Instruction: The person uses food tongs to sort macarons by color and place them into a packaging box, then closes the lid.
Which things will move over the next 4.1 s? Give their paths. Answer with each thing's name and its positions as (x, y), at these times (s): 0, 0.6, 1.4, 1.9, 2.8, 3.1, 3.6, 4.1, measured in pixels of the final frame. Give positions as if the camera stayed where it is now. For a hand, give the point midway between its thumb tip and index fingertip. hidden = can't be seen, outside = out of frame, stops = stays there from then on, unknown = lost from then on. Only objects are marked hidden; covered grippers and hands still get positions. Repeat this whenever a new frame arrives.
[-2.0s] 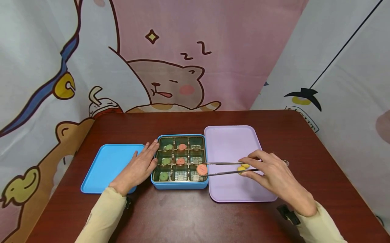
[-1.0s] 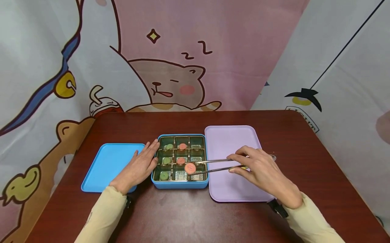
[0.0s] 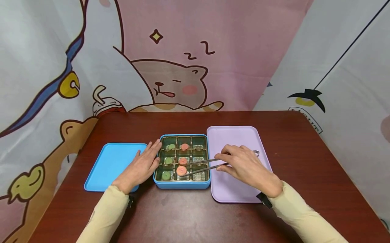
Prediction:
metal food tongs: (219, 163) (217, 163) (216, 161) (215, 160) (217, 160) (234, 158) (271, 148) (296, 166)
right hand: (221, 166) (218, 167) (217, 165) (215, 164) (219, 164) (238, 161) (280, 154) (302, 172)

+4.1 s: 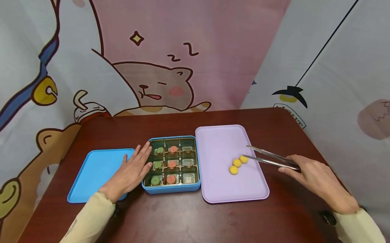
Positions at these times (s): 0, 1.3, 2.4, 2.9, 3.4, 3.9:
metal food tongs: (282, 161) (285, 164) (288, 161) (287, 158) (285, 155) (279, 151)
yellow macaron: (244, 159) (244, 158) (248, 151) (247, 148) (245, 145) (240, 142)
right hand: (289, 167) (286, 168) (291, 165) (291, 162) (290, 160) (283, 156)

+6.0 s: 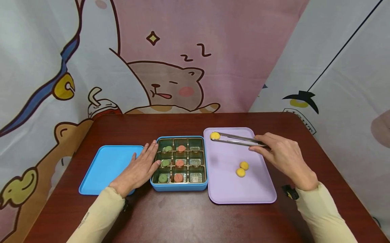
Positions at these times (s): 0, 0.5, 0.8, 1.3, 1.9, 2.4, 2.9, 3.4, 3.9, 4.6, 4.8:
metal food tongs: (254, 142) (246, 141) (242, 141) (239, 141) (236, 142) (234, 143) (232, 143) (230, 140) (227, 138) (223, 138) (223, 139)
yellow macaron: (215, 136) (208, 136) (204, 137) (201, 138) (198, 140) (197, 142) (196, 143) (195, 144) (194, 144) (193, 146) (196, 148)
right hand: (258, 147) (249, 145) (244, 144) (240, 145) (237, 146) (234, 147) (232, 146) (231, 144) (229, 144) (225, 143) (225, 143)

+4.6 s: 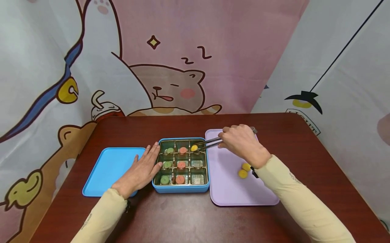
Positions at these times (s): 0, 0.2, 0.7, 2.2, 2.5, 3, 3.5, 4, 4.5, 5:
metal food tongs: (224, 140) (224, 140) (229, 142) (281, 158) (288, 165) (295, 172) (291, 172) stops
right hand: (226, 144) (226, 144) (232, 145) (289, 165) (296, 170) (301, 176) (292, 174) stops

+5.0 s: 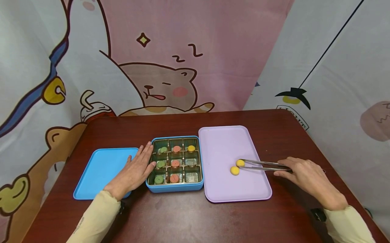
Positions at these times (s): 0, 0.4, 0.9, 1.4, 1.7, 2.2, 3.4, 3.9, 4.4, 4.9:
metal food tongs: (280, 166) (281, 166) (280, 164) (278, 163) (277, 162) (273, 160) (265, 155) (260, 154) (253, 152) (244, 151)
yellow macaron: (240, 163) (241, 162) (240, 159) (238, 158) (237, 157) (233, 154) (223, 150) (218, 149) (211, 149) (202, 149)
right hand: (281, 170) (282, 170) (283, 168) (281, 167) (279, 166) (275, 163) (265, 159) (261, 158) (252, 156) (244, 155)

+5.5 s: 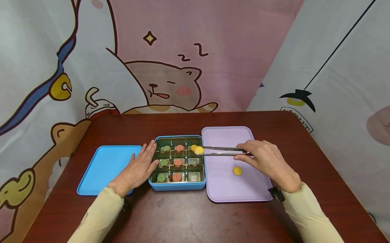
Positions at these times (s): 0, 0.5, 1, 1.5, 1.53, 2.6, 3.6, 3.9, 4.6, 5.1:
metal food tongs: (241, 152) (238, 152) (236, 152) (235, 153) (235, 153) (231, 152) (228, 150) (228, 150) (226, 148) (231, 150)
yellow macaron: (199, 151) (197, 152) (196, 153) (195, 154) (195, 154) (194, 156) (193, 156) (192, 157) (195, 160) (195, 160)
right hand: (241, 155) (238, 156) (236, 156) (235, 156) (235, 156) (232, 155) (230, 154) (230, 153) (230, 154) (234, 152)

